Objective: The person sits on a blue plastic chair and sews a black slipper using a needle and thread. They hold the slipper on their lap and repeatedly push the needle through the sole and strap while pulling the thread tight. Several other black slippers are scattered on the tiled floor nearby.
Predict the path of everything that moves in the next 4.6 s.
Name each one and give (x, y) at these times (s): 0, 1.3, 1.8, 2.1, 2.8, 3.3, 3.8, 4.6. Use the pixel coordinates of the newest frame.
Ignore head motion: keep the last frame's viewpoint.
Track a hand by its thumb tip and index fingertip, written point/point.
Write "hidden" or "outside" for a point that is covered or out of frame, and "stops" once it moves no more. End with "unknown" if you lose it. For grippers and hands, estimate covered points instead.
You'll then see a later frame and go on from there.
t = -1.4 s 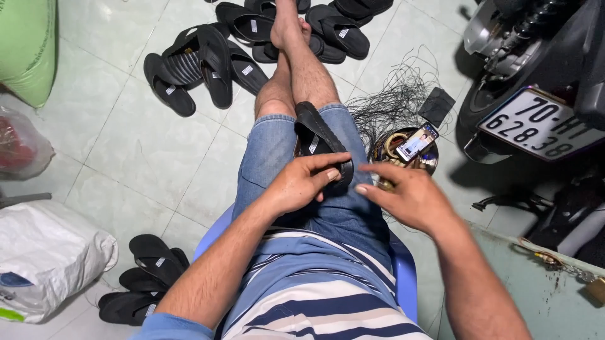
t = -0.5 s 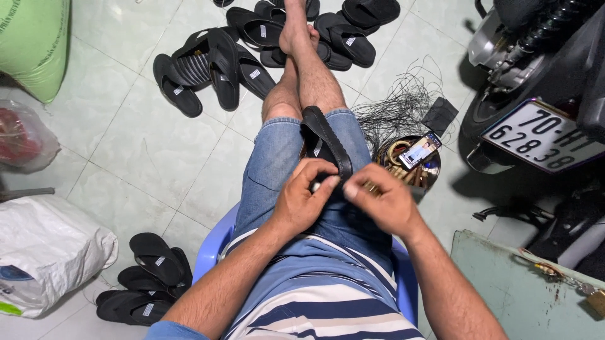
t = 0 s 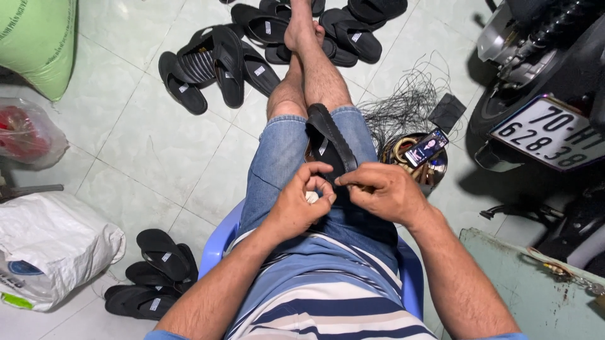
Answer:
sewing awl with wooden handle: (361, 187) (378, 181) (381, 184) (381, 182) (358, 174) (360, 177) (373, 176) (354, 192)
black sewing thread: hidden (360, 183) (358, 183) (357, 183) (305, 184) (270, 186) (273, 179) hidden
left hand: (329, 198)/(329, 170) (313, 195)/(318, 198) (338, 197)/(332, 171) (331, 174)/(338, 169) (239, 159)/(218, 130) (345, 186)/(345, 180) (358, 181)/(360, 178) (316, 206)/(311, 205)
right hand: (347, 186)/(338, 179) (361, 180)/(358, 175) (366, 181)/(358, 176) (363, 180)/(357, 177) (371, 183)/(354, 173) (369, 182)/(356, 174) (379, 181)/(366, 171) (358, 203)/(350, 193)

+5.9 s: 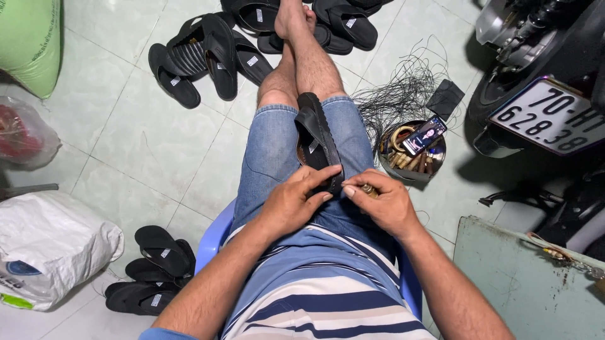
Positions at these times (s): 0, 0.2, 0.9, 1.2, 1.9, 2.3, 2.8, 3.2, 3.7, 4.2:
sewing awl with wooden handle: (367, 190) (360, 191) (354, 182) (464, 145) (369, 186) (373, 189) (345, 176) (342, 175) (346, 182) (327, 193)
black sewing thread: hidden hidden hidden hidden (345, 185) (345, 185) (230, 170) (257, 185) (257, 184) (250, 183)
left hand: (330, 197)/(337, 166) (332, 195)/(331, 158) (316, 178)/(322, 169) (306, 193)/(314, 195) (324, 191)/(320, 169) (313, 181)/(320, 166) (178, 144)/(164, 137) (331, 187)/(329, 179) (338, 188)/(337, 185) (310, 203)/(306, 204)
right hand: (349, 188)/(349, 180) (343, 197)/(347, 197) (336, 188)/(332, 179) (451, 127)/(463, 115) (348, 185)/(343, 179) (354, 189)/(352, 185) (356, 184)/(340, 173) (358, 185)/(341, 175) (360, 195)/(344, 183) (338, 210)/(325, 198)

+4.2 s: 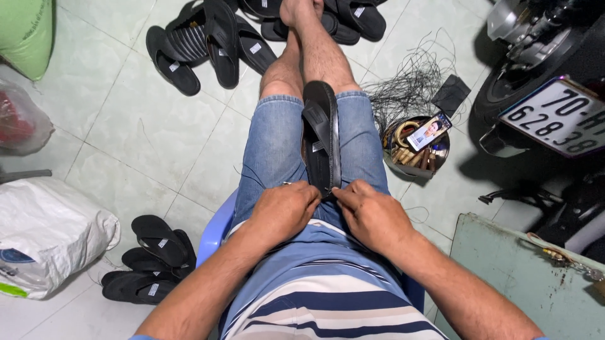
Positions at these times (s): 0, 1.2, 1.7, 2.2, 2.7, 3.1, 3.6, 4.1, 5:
sewing awl with wooden handle: (334, 192) (373, 193) (340, 194) (354, 190) (367, 187) (369, 188) (366, 199) (341, 184) (349, 184)
black sewing thread: (255, 179) (262, 190) (247, 190) (305, 183) (357, 176) (347, 188) (343, 195) (313, 189) (266, 181)
left hand: (317, 201)/(313, 202) (329, 184)/(342, 170) (312, 202)/(315, 168) (312, 193)/(318, 189) (317, 193)/(331, 197) (317, 184)/(327, 175) (335, 205)/(344, 181) (288, 169)/(286, 154) (339, 191)/(341, 188)
right hand: (345, 209)/(332, 196) (355, 201)/(350, 182) (332, 197)/(322, 188) (401, 156)/(409, 132) (351, 188)/(345, 182) (352, 190)/(347, 186) (348, 205)/(348, 203) (355, 193)/(338, 182) (365, 193)/(348, 183)

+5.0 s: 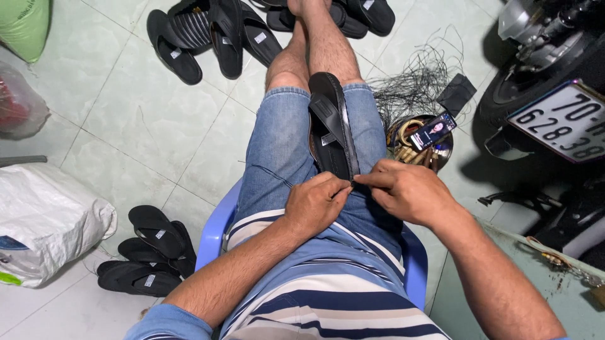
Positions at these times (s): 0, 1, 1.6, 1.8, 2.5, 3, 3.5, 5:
sewing awl with wooden handle: (359, 181) (347, 191) (381, 198) (377, 192) (408, 191) (372, 188) (377, 194) (359, 188)
black sewing thread: (274, 175) hidden hidden hidden hidden (352, 182) (353, 189) (276, 177)
left hand: (348, 188)/(351, 185) (331, 185)/(334, 179) (330, 186)/(346, 175) (332, 202)/(335, 179) (313, 187)/(322, 180) (320, 214)/(328, 220) (337, 199)/(334, 181) (337, 192)/(334, 186)
right hand: (375, 191)/(358, 180) (354, 201)/(347, 190) (363, 211)/(358, 182) (353, 194)/(352, 188) (404, 159)/(406, 152) (356, 186)/(355, 181) (356, 192)/(352, 188) (362, 190)/(348, 182)

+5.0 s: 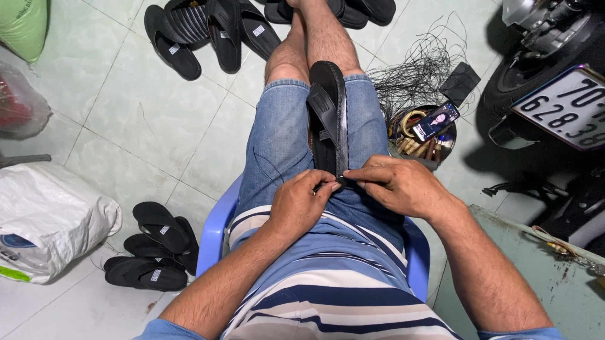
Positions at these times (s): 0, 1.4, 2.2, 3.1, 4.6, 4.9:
sewing awl with wooden handle: (357, 179) (347, 189) (389, 194) (402, 187) hidden (352, 186)
black sewing thread: (274, 170) hidden hidden hidden hidden (237, 170)
left hand: (335, 184)/(332, 179) (329, 197)/(332, 197) (331, 187)/(347, 174) (312, 185)/(320, 178) (342, 206)/(347, 201) (194, 135)/(176, 125)
right hand: (360, 182)/(347, 174) (356, 198)/(348, 191) (375, 207)/(367, 181) (404, 143)/(391, 154) (348, 193)/(342, 188) (360, 192)/(347, 184)

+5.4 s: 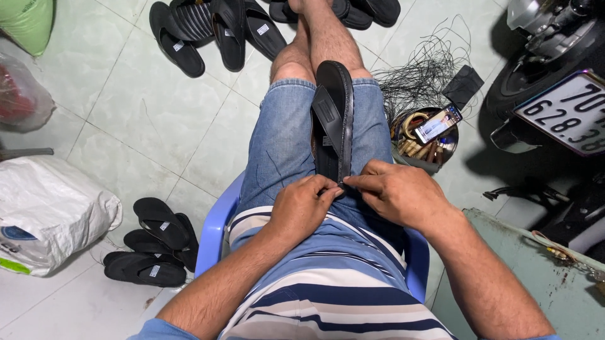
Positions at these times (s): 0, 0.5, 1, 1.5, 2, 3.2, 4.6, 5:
sewing awl with wooden handle: (348, 183) (351, 184) (362, 183) (374, 183) (387, 183) (358, 198) (377, 181) (377, 182)
black sewing thread: (271, 165) hidden hidden hidden hidden hidden (365, 168) (371, 163)
left hand: (339, 191)/(335, 187) (344, 185)/(345, 185) (344, 189)/(349, 186) (340, 182)/(358, 170) (342, 194)/(351, 167) (325, 195)/(327, 171) (330, 197)/(328, 196) (309, 173)/(304, 183)
right hand: (363, 195)/(350, 185) (358, 191)/(350, 182) (360, 196)/(350, 188) (403, 200)/(383, 183) (362, 183)/(361, 176) (342, 197)/(333, 187) (360, 181)/(362, 177) (359, 182)/(357, 178)

